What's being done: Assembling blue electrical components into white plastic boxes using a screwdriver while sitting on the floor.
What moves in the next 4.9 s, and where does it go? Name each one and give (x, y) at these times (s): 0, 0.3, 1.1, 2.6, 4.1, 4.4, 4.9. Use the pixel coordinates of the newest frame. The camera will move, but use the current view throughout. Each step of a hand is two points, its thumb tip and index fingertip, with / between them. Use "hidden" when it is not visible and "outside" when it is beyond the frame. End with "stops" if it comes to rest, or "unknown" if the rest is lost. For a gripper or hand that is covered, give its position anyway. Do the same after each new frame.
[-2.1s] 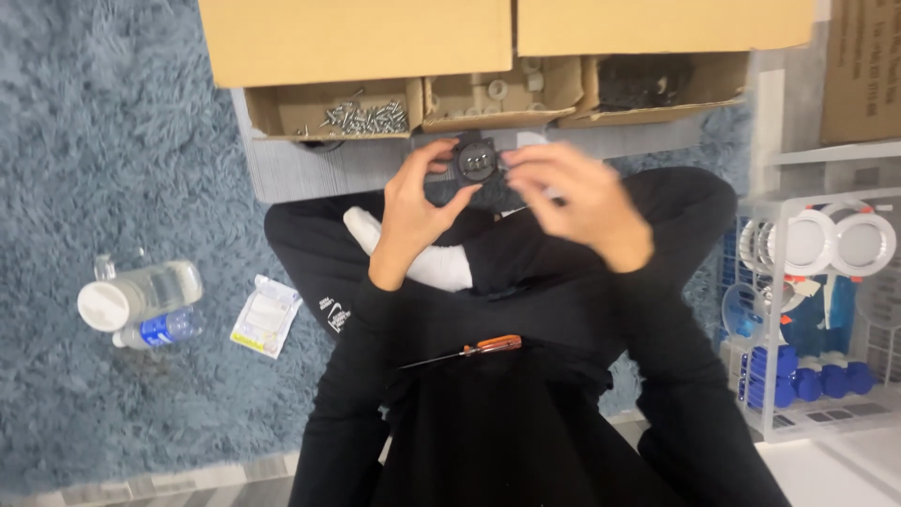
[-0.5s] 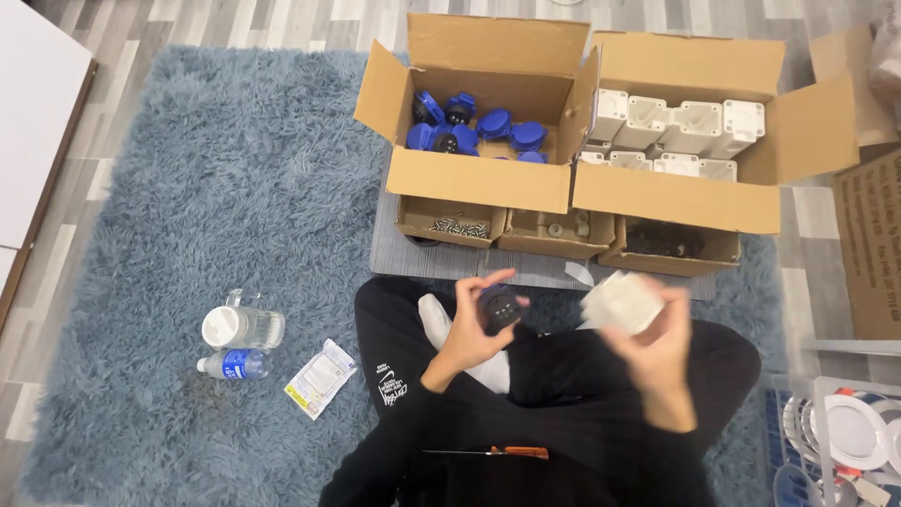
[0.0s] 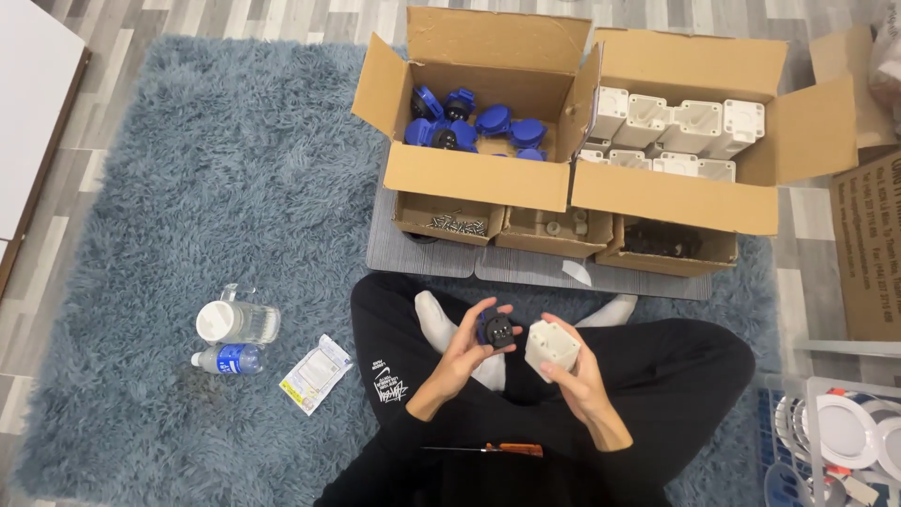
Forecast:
blue and black capped socket: (496, 330) (498, 328) (516, 342) (477, 342) (485, 341) (489, 348) (486, 349)
white plastic housing box: (550, 348) (547, 341) (547, 347) (481, 325) (494, 332) stops
left hand: (489, 353)/(494, 299) (500, 353)/(495, 300) (529, 367)/(520, 313) (493, 346)/(483, 323) (502, 348)/(493, 320) (507, 359)/(498, 329) (504, 361)/(496, 331)
right hand: (542, 375)/(547, 320) (532, 376)/(545, 312) (530, 366)/(535, 321) (539, 213)/(557, 233) (513, 342)/(517, 328) (515, 341)/(516, 326) (519, 350)/(514, 339)

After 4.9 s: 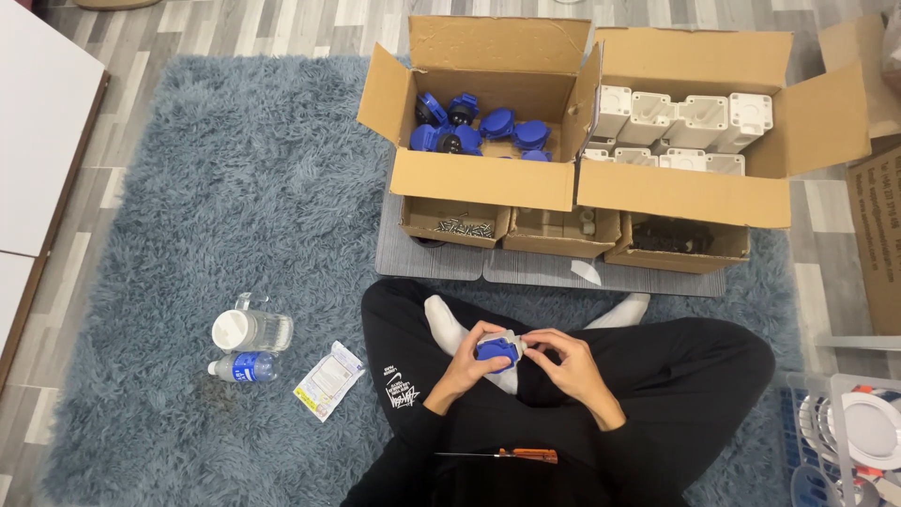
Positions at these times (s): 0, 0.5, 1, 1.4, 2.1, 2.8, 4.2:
blue and black capped socket: (494, 352) (509, 362) (532, 381) (532, 344) (538, 272) (539, 258) (539, 258)
white plastic housing box: (500, 341) (508, 344) (532, 359) (530, 323) (533, 286) (538, 270) (538, 270)
orange-handled screwdriver: (503, 453) (503, 453) (503, 453) (503, 453) (501, 458) (588, 381) (608, 258)
left hand: (513, 364)/(504, 334) (526, 384)/(511, 336) (537, 393)/(542, 338) (543, 361)/(533, 303) (550, 297)/(521, 254) (511, 311)/(490, 284) (475, 294)/(466, 264)
right hand: (527, 352)/(522, 341) (529, 350)/(525, 346) (551, 329)/(530, 359) (549, 351)/(549, 379) (532, 468)/(520, 453) (633, 386)/(630, 372) (683, 263)/(705, 254)

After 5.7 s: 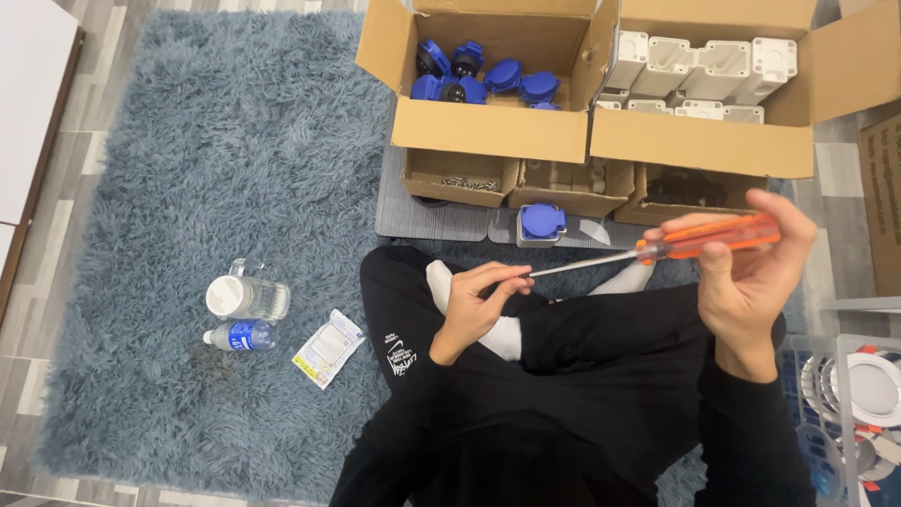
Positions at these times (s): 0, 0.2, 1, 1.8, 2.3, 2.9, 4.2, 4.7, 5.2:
orange-handled screwdriver: (648, 252) (649, 240) (624, 155) (596, 155) (609, 153) (603, 158) (600, 164) (597, 164) (594, 169)
small silver screw: (525, 276) (532, 269) (559, 190) (558, 206) hidden hidden hidden hidden hidden
left hand: (522, 284)/(529, 271) (529, 280)/(534, 265) (562, 241)/(538, 204) (554, 240)/(540, 200) (563, 242)/(557, 208) (564, 242)/(559, 213) (559, 239)/(554, 210) stops
right hand: (702, 247)/(750, 203) (692, 242)/(762, 175) (639, 137)/(693, 85) (587, 146)/(614, 70) (629, 150)/(618, 70) (566, 151)/(632, 142) (628, 165)/(598, 84) (574, 156)/(592, 92) (596, 162)/(588, 106)

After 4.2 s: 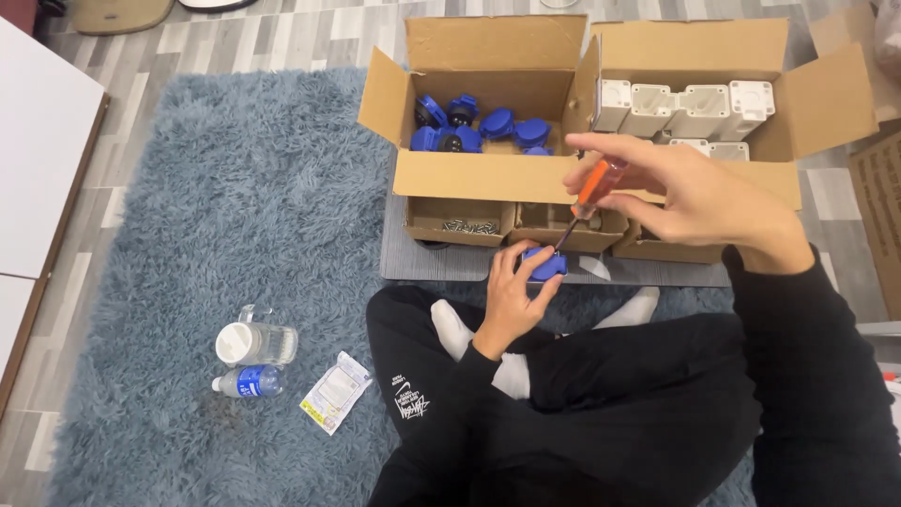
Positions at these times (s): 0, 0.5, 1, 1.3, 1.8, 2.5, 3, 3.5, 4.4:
right hand: (610, 208)/(573, 138) (561, 202)/(570, 144) (580, 207)/(565, 158) (556, 188)/(569, 143) (598, 214)/(569, 143) (591, 206)/(561, 146) (565, 194)/(569, 158) (593, 213)/(563, 149) (578, 214)/(563, 154)

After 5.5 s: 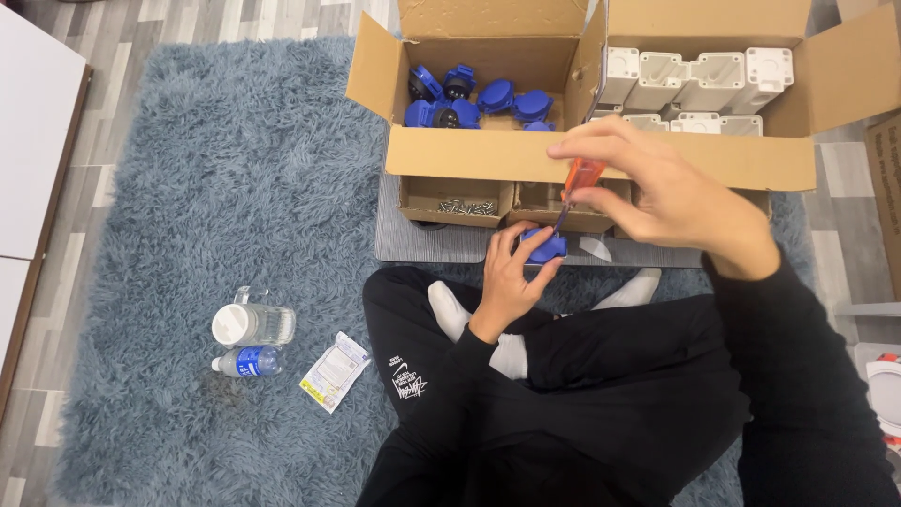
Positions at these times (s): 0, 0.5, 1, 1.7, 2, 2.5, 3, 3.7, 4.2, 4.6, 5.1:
orange-handled screwdriver: (572, 192) (575, 193) (616, 178) (545, 171) (524, 181) (536, 180) (636, 219) (634, 290) (636, 295) (639, 298) (659, 244)
small silver screw: hidden hidden hidden hidden hidden hidden (493, 214) (514, 287) (528, 307) (546, 325) (559, 260)
left hand: (559, 261)/(550, 230) (562, 264)/(549, 231) (561, 261)/(549, 228) (562, 259)/(545, 225) (568, 263)/(549, 227) (569, 262)/(550, 227) (502, 258)/(488, 228) (509, 295)/(509, 282) (522, 312)/(524, 302) (547, 337)/(547, 318) (548, 263)/(524, 223)
right hand: (578, 198)/(556, 149) (568, 199)/(577, 140) (626, 162)/(668, 99) (573, 185)/(613, 154) (542, 200)/(571, 180) (566, 196)/(601, 171) (697, 227)/(742, 215) (685, 297)/(726, 279) (674, 301)/(711, 273) (675, 295)/(717, 252) (696, 246)/(760, 203)

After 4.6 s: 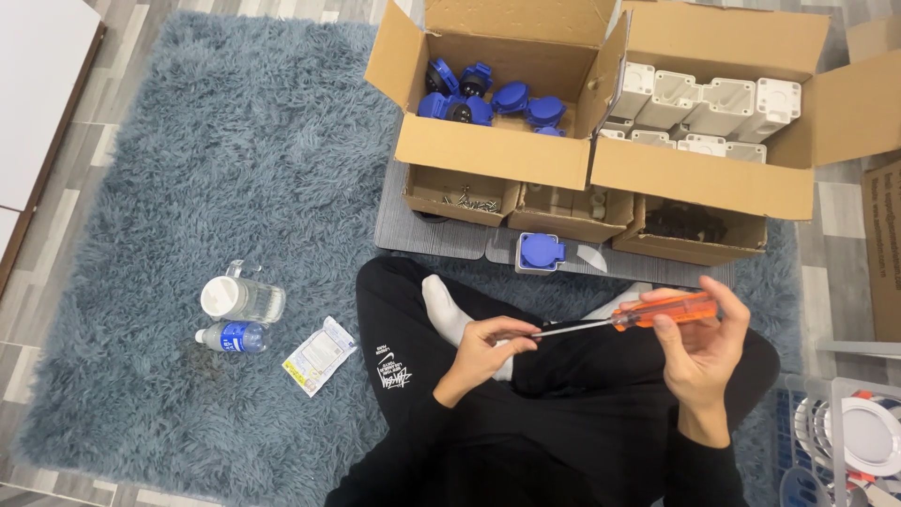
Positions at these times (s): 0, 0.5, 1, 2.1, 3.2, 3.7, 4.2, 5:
orange-handled screwdriver: (624, 320) (649, 270) (636, 249) (604, 239) (596, 242) (599, 237) (590, 239) (588, 239)
small silver screw: (532, 337) (552, 275) (552, 257) (551, 261) stops
left hand: (531, 348)/(533, 330) (540, 276)/(521, 236) (553, 283)/(534, 245) (556, 277)/(537, 239) stops
right hand: (658, 321)/(702, 284) (683, 276)/(746, 242) (678, 250)/(734, 214) (613, 232)/(644, 183) (623, 257)/(621, 188) (574, 229)/(610, 182) (594, 245)/(604, 196) (608, 252)/(593, 187)

